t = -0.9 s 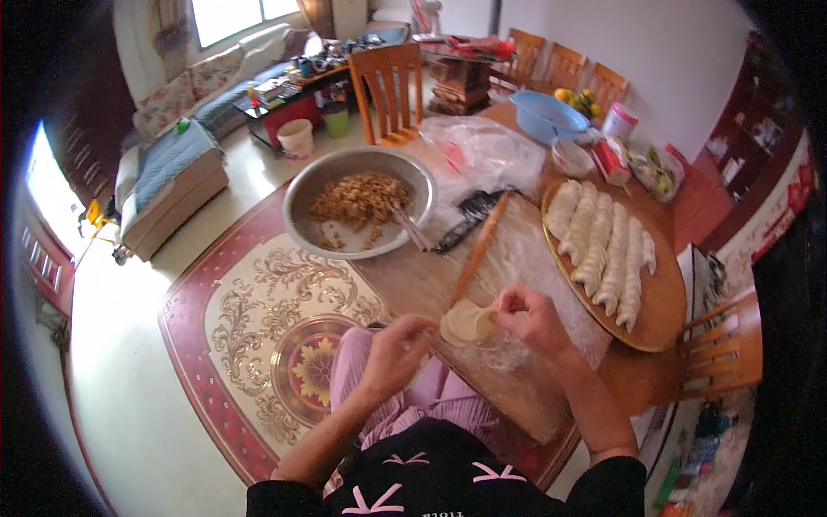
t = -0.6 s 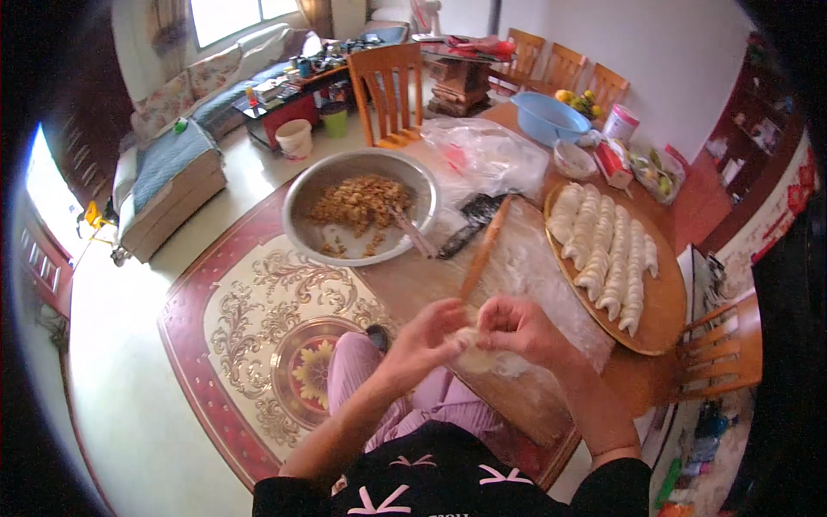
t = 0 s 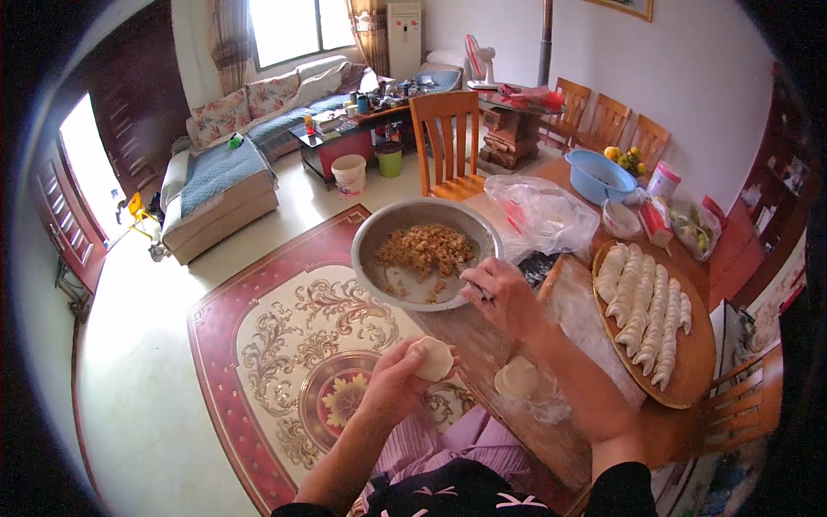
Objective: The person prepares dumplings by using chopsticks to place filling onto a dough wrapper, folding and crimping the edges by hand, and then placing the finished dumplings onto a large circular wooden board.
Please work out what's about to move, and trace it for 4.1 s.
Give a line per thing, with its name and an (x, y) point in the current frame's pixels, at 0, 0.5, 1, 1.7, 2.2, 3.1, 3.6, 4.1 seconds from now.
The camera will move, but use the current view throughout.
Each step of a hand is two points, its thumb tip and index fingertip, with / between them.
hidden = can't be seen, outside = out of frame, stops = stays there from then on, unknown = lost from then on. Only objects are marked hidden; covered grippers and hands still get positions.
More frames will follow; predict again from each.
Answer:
round dough wrapper: (432, 358) (400, 347) (399, 347) (391, 349) (382, 329) (412, 262) (407, 268) (414, 266)
pair of chopsticks: (470, 283) (497, 255) (493, 272) (465, 268) (475, 265) (488, 289) (493, 269) (470, 311)
portion of brown dumpling filling: hidden (435, 295) (437, 295) (399, 284) (397, 266) (412, 254) (408, 269) (414, 264)
left hand: (420, 347)/(437, 341) (387, 335)/(398, 326) (388, 335)/(400, 329) (379, 337)/(386, 330) (366, 318)/(381, 310) (375, 253)/(410, 241) (383, 256)/(405, 251) (391, 262)/(410, 252)
right hand: (473, 292)/(474, 276) (514, 239)/(508, 248) (518, 242)/(509, 258) (497, 241)/(485, 257) (523, 244)/(506, 257) (532, 304)/(521, 305) (547, 283)/(532, 291) (500, 352)/(499, 340)

